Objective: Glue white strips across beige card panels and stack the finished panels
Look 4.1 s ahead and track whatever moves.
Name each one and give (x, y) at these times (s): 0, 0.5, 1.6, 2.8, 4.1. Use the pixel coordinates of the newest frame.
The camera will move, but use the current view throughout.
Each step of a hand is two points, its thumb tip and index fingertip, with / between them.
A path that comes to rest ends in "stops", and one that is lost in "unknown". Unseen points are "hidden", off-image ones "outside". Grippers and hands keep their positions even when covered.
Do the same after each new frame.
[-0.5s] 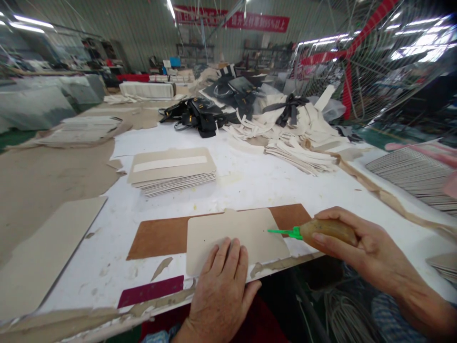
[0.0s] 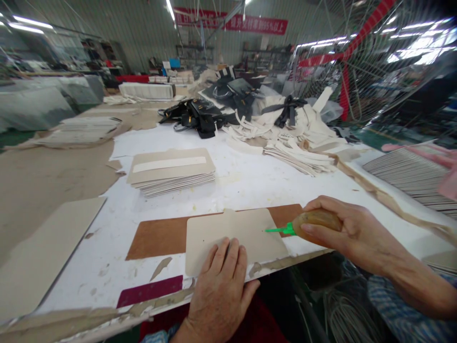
glue bottle with green nozzle: (316, 223) (309, 221) (264, 228) (245, 229) (381, 179)
right hand: (297, 223)/(304, 222) (292, 220)/(297, 219) (254, 227)/(258, 221) (236, 231)/(242, 227) (393, 172)/(383, 176)

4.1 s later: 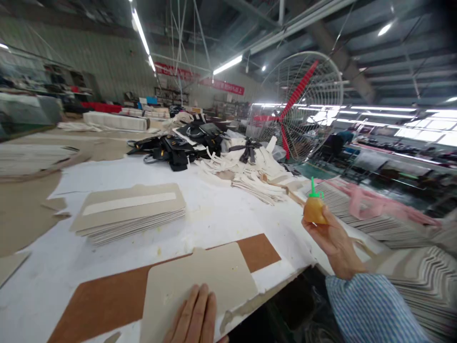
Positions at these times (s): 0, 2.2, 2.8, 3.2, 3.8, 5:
glue bottle with green nozzle: (315, 211) (295, 218) stops
white strip: hidden (205, 217) (208, 315) (203, 287) (203, 283) (203, 283)
right hand: (321, 204)/(318, 207) (220, 217)/(230, 232) (253, 293)/(256, 305) (241, 267)/(242, 267) (243, 267)/(244, 266) (244, 269)/(244, 270)

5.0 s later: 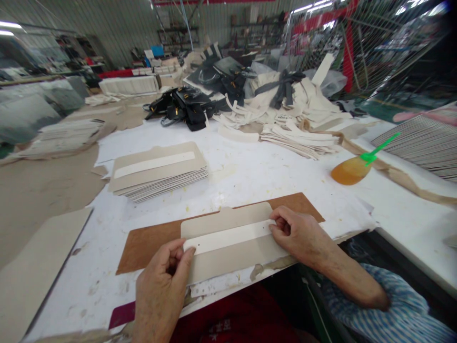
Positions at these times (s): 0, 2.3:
left hand: (189, 248)/(185, 245) (190, 259)/(199, 257)
right hand: (274, 226)/(273, 227) (278, 235)/(270, 233)

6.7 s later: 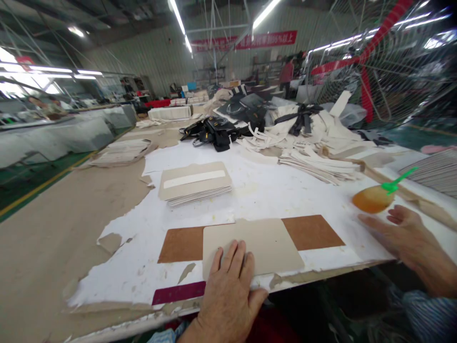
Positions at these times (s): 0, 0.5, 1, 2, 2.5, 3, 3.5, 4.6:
glue bottle with green nozzle: (373, 199) hidden hidden (341, 243) (346, 249) (342, 247) (333, 238) (325, 238)

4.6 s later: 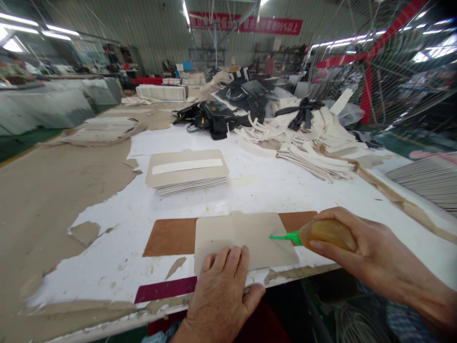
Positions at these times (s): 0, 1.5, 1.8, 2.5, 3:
glue bottle with green nozzle: (325, 235) (320, 226) (330, 231) (262, 229) (251, 231)
left hand: (260, 283)/(248, 251) (258, 280)/(247, 250) (259, 282)/(248, 251) (265, 288)/(248, 263) (265, 288)/(248, 261)
right hand: (307, 238)/(311, 230) (305, 228)/(315, 225) (311, 234)/(322, 231) (250, 234)/(256, 225) (242, 237)/(247, 226)

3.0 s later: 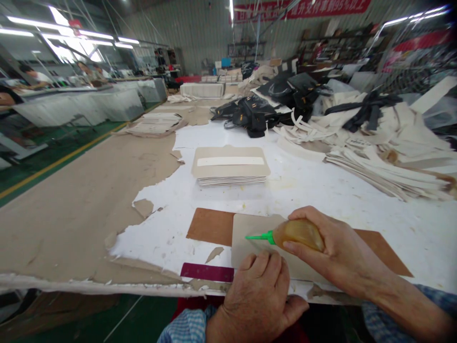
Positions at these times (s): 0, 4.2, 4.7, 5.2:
glue bottle with green nozzle: (296, 235) outside stops
white strip: hidden hidden (291, 196) (299, 272)
right hand: (286, 239)/(291, 229) (295, 151)/(299, 146) (324, 208)/(331, 226) (353, 290)/(343, 298)

